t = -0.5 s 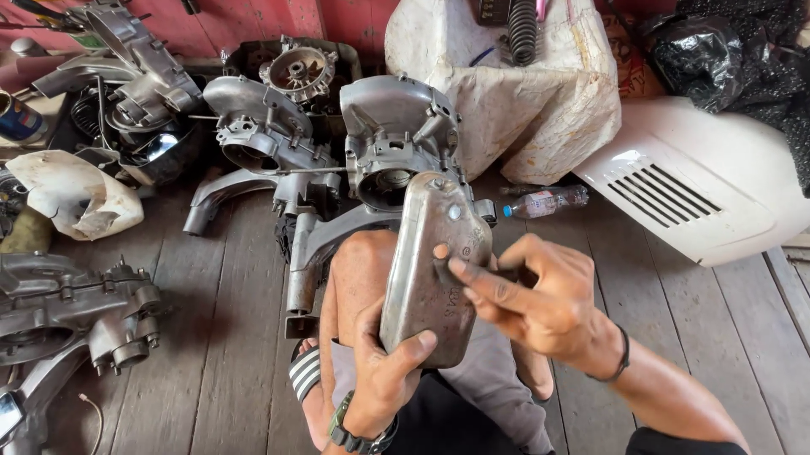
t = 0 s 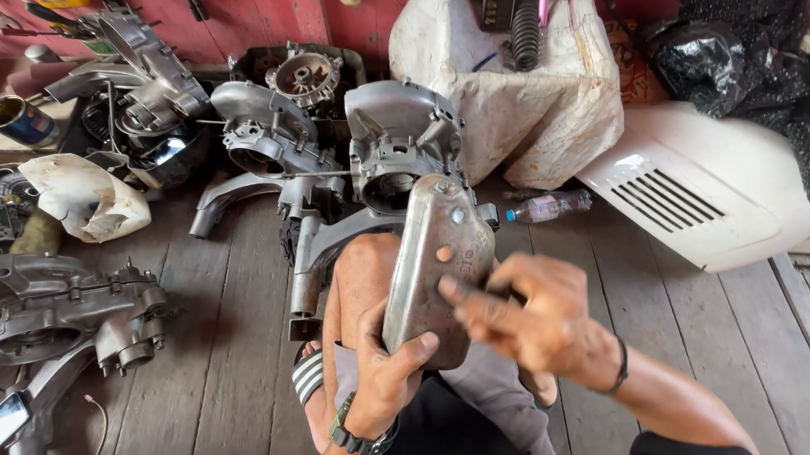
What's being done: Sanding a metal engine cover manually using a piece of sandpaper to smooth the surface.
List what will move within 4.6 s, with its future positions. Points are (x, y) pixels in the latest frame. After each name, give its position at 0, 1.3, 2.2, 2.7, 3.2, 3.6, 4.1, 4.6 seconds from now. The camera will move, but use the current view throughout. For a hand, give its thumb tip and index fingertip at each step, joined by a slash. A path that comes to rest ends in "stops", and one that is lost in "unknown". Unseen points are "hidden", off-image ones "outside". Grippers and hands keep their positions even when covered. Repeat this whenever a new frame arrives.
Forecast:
silver metal engine cover: (438, 274) (384, 249) (352, 241) (355, 243) (356, 240) (360, 244) (352, 241) (351, 242)
small dark piece of sandpaper: (456, 291) (399, 284) (381, 239) (376, 258) (359, 293) (376, 266) (357, 292) (362, 287)
left hand: (422, 346)/(407, 294) (378, 332)/(366, 258) (348, 315)/(332, 229) (348, 317)/(336, 234) (349, 317)/(343, 239) (349, 316)/(348, 236) (346, 317)/(336, 233) (347, 319)/(339, 242)
right hand: (462, 314)/(446, 286) (412, 310)/(392, 281) (391, 267)/(367, 238) (392, 278)/(368, 248) (381, 300)/(360, 274) (392, 276)/(372, 251) (381, 295)/(353, 268) (388, 296)/(360, 273)

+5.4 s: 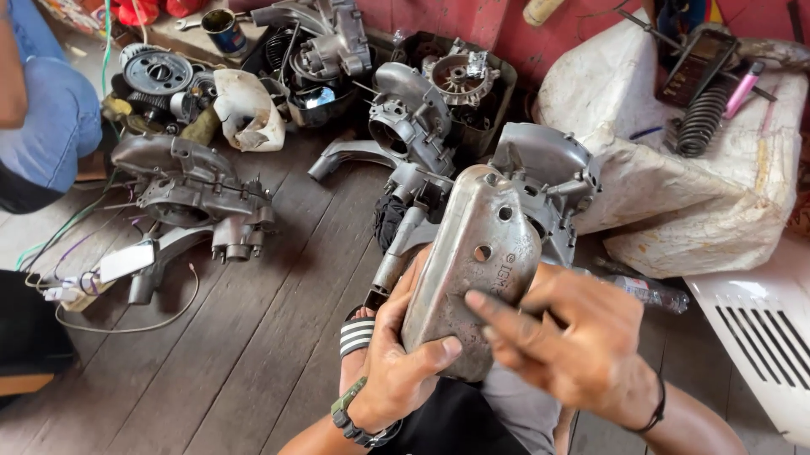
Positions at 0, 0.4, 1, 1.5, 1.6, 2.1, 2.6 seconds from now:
silver metal engine cover: (472, 273) (448, 272) (429, 273) (430, 274) (428, 273) (451, 273) (535, 226)
small dark piece of sandpaper: (476, 307) (462, 289) (414, 339) (423, 323) (438, 293) (447, 327) (541, 271)
left hand: (450, 353)/(452, 261) (427, 355)/(420, 285) (410, 360)/(393, 301) (413, 358)/(397, 301) (412, 356)/(397, 299) (430, 358)/(427, 274) (515, 293)/(514, 230)
right hand: (482, 339)/(473, 303) (465, 330)/(451, 297) (437, 358)/(423, 320) (444, 344)/(430, 314) (451, 329)/(439, 297) (472, 347)/(459, 308) (554, 297)/(548, 261)

